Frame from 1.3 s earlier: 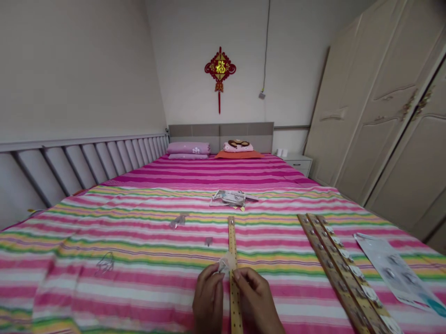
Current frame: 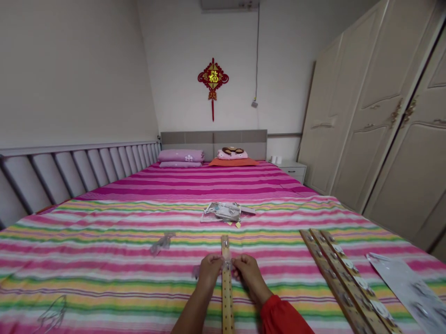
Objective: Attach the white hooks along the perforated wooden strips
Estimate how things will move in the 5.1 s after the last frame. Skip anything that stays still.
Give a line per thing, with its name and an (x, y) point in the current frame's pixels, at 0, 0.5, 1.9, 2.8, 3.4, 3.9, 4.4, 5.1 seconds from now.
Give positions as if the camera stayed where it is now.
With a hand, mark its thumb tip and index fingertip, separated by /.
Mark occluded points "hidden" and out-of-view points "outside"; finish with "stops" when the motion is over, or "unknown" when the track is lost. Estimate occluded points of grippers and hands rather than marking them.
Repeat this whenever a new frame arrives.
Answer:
clear adhesive hook: (196, 271) (196, 271) (196, 271) (196, 271) (225, 308) (228, 328) outside (235, 314)
left hand: (225, 258)/(222, 260) (223, 255)/(221, 258) (223, 257)/(222, 261) (198, 272)/(195, 275) (222, 306)/(222, 305) (226, 323)/(228, 313) outside/(232, 321) (224, 301)/(222, 301)
right hand: (231, 258)/(235, 265) (230, 254)/(234, 259) (230, 254)/(234, 262) (241, 284)/(241, 297) (228, 323)/(235, 278) outside/(236, 282) outside/(239, 331) (241, 309)/(245, 320)

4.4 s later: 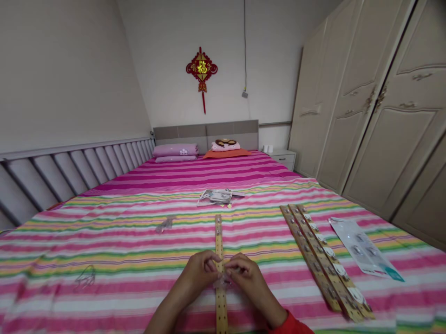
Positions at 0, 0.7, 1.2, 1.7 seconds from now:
clear adhesive hook: (222, 276) (223, 262) (219, 254) (219, 249)
left hand: (218, 274)/(220, 264) (215, 253)/(214, 255) (218, 247)/(216, 249) (217, 243)/(216, 245)
right hand: (227, 270)/(225, 268) (227, 257)/(230, 264) (221, 247)/(224, 251) (222, 243)/(221, 248)

